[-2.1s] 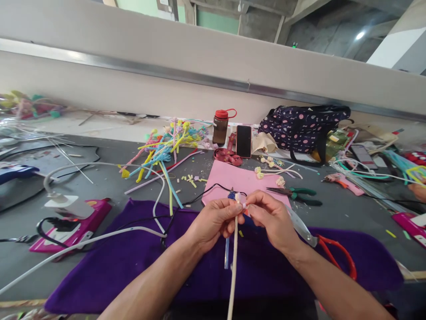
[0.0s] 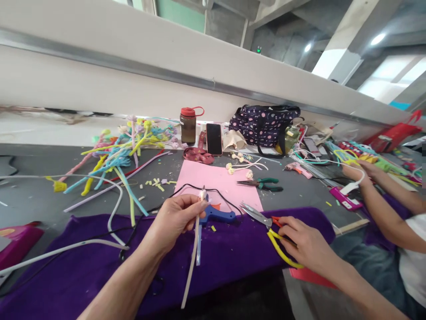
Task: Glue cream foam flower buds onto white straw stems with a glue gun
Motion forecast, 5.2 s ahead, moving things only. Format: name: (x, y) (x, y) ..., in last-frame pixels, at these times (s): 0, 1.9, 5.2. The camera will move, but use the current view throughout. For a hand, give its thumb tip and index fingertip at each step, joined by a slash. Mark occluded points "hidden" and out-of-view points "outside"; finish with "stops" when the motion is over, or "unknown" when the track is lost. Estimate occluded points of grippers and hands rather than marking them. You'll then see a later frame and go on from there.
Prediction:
white stem with flower bud: (195, 249) (184, 245) (181, 248)
left hand: (208, 202)/(204, 212) (192, 196)/(189, 207) (190, 198)/(190, 207)

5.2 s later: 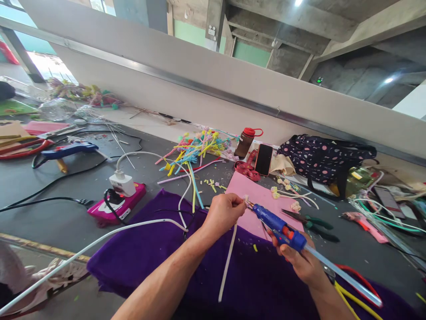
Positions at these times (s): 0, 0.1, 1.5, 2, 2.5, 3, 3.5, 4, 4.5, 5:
white stem with flower bud: (232, 246) (230, 241) (227, 253) (223, 252) (223, 255) (222, 255) (223, 255) (222, 253) (222, 246) (222, 246)
left hand: (247, 204)/(243, 212) (246, 199)/(241, 208) (259, 219)/(251, 231) (262, 224)/(252, 238) (257, 230)/(252, 241) (255, 232)/(252, 242) (255, 231)/(252, 241) (260, 225)/(257, 235) (265, 225)/(264, 238) (267, 224)/(262, 235)

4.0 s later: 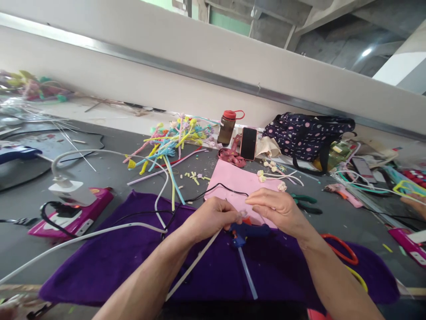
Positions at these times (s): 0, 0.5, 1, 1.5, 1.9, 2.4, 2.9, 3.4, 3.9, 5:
white stem with flower bud: (203, 252) (199, 247) (199, 247) (200, 251) (214, 251) (211, 247) (219, 250) (215, 249) (212, 251) (220, 254)
left hand: (242, 216)/(241, 226) (246, 216)/(246, 229) (248, 215)/(244, 227) (244, 211)/(243, 220) (240, 208)/(231, 210) (244, 206)/(238, 211) (243, 204)/(239, 210) (247, 205)/(241, 213) (247, 209)/(245, 215) (245, 208)/(238, 216)
right hand: (254, 209)/(244, 208) (249, 229)/(242, 207) (248, 225)/(241, 212) (253, 217)/(248, 195) (246, 216)/(242, 208) (230, 215)/(229, 217) (231, 218)/(232, 224) (250, 205)/(247, 204) (248, 206)/(246, 208) (249, 206)/(252, 208)

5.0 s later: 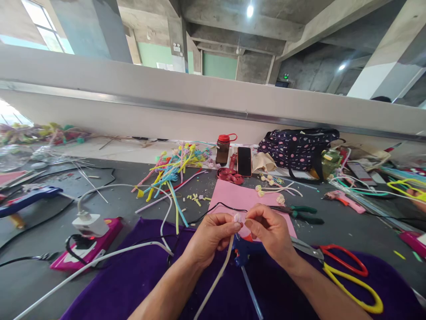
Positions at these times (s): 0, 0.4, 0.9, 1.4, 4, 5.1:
white stem with flower bud: (222, 269) (221, 271) (223, 261) (230, 264) (227, 268) (233, 260)
scissors with red and yellow handles: (327, 262) (327, 262) (327, 262) (327, 262) (309, 240) (250, 234)
left hand: (241, 224)/(236, 232) (243, 226)/(237, 234) (231, 214)/(231, 220) (239, 220)/(240, 220) (233, 217)/(233, 224) (228, 215)/(229, 223)
right hand: (245, 221)/(248, 223) (242, 224)/(245, 226) (232, 237)/(231, 243) (232, 232)/(230, 242) (326, 247)/(291, 218) (243, 250)/(246, 213)

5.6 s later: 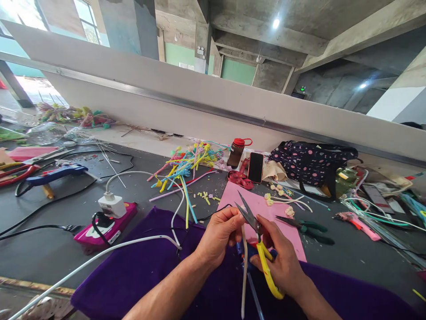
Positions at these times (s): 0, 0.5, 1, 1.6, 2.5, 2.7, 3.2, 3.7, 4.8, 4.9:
scissors with red and yellow handles: (261, 241) (261, 241) (262, 241) (269, 241) (279, 246) (273, 248) (272, 248) (271, 249) (288, 241) (292, 247)
left hand: (245, 216)/(246, 224) (246, 215)/(245, 222) (246, 216)/(245, 222) (244, 212)/(246, 221) (252, 221)/(252, 229) (255, 223)/(252, 231) (256, 224)/(252, 230) (253, 224)/(252, 234) (249, 220)/(250, 228) (248, 220)/(250, 228)
right hand: (254, 255)/(257, 218) (254, 252)/(257, 220) (255, 253)/(257, 221) (260, 248)/(263, 219) (274, 257)/(272, 223) (268, 260)/(267, 224) (264, 260)/(265, 226) (263, 260)/(264, 228) (281, 248)/(282, 225) (286, 251)/(286, 228)

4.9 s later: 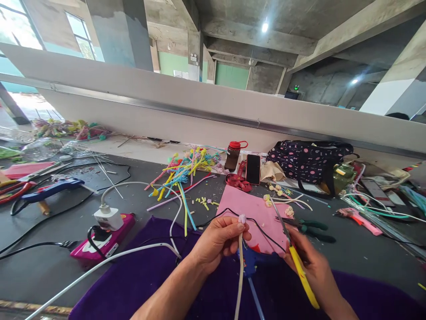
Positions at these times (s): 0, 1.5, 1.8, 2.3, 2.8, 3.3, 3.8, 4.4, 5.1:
white stem with flower bud: (242, 268) (229, 271) (228, 264) (234, 266) (234, 262) (218, 260) (218, 271) (224, 266) (220, 265)
scissors with red and yellow handles: (292, 248) (340, 283) stops
left hand: (245, 224)/(247, 233) (240, 225)/(234, 230) (237, 221)/(232, 224) (239, 220)/(238, 227) (234, 211)/(235, 222) (235, 213)/(233, 219) (228, 226)/(230, 225) (229, 217)/(230, 218) (234, 212)/(236, 211)
right hand: (286, 253)/(285, 229) (290, 280)/(281, 280) (232, 235)/(231, 238) (234, 232)/(233, 240) (244, 255)/(243, 264) (264, 259)/(270, 273) (270, 272)/(269, 280) (288, 256)/(285, 261) (267, 217)/(265, 220)

